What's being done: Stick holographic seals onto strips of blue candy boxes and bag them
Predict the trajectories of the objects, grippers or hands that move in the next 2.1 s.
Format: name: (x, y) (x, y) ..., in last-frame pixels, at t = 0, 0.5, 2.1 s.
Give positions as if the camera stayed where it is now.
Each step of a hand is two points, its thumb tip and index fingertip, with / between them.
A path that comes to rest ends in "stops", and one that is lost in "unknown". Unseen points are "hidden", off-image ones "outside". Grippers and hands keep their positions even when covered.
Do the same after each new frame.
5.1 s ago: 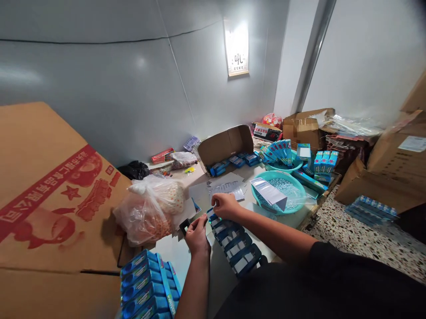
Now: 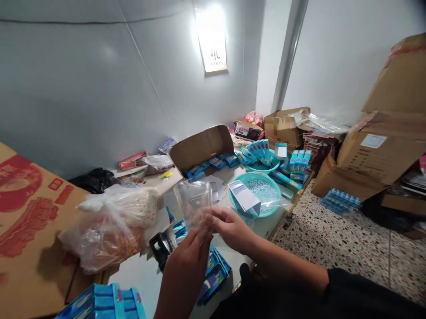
clear plastic bag: (195, 206) (196, 205) (146, 305)
left hand: (208, 240)/(213, 226) (170, 250)/(170, 249) outside
right hand: (204, 216)/(197, 220) (236, 204)/(233, 212) unknown

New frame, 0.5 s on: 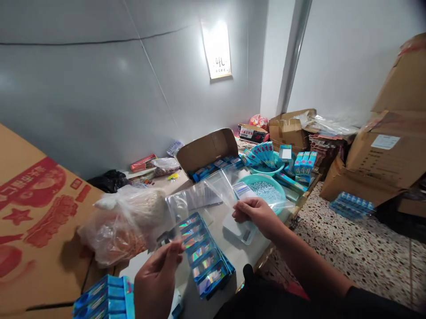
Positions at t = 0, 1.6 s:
clear plastic bag: (200, 202) (154, 293)
left hand: (176, 243)/(176, 243) (115, 304)/(113, 316)

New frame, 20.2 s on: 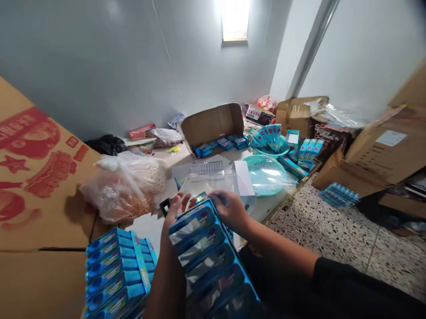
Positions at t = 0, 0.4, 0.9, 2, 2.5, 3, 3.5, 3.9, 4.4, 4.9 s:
strip of blue candy boxes: (212, 264) (216, 254) (217, 236) (218, 238) (217, 240) (210, 226) (208, 223) (211, 225) (208, 224) (210, 230)
clear plastic bag: (206, 183) (203, 195) (200, 195) (202, 194) (195, 193) (192, 190) (188, 189) (190, 189) (187, 191) (185, 189)
right hand: (211, 198)/(205, 201) (212, 202)/(207, 207) (211, 197)/(209, 201) (212, 199)/(211, 205) (211, 196)/(210, 192) (204, 189)/(207, 194) (207, 191)/(203, 192) (207, 191)/(201, 193) (208, 201)/(204, 201) (207, 200)/(204, 197)

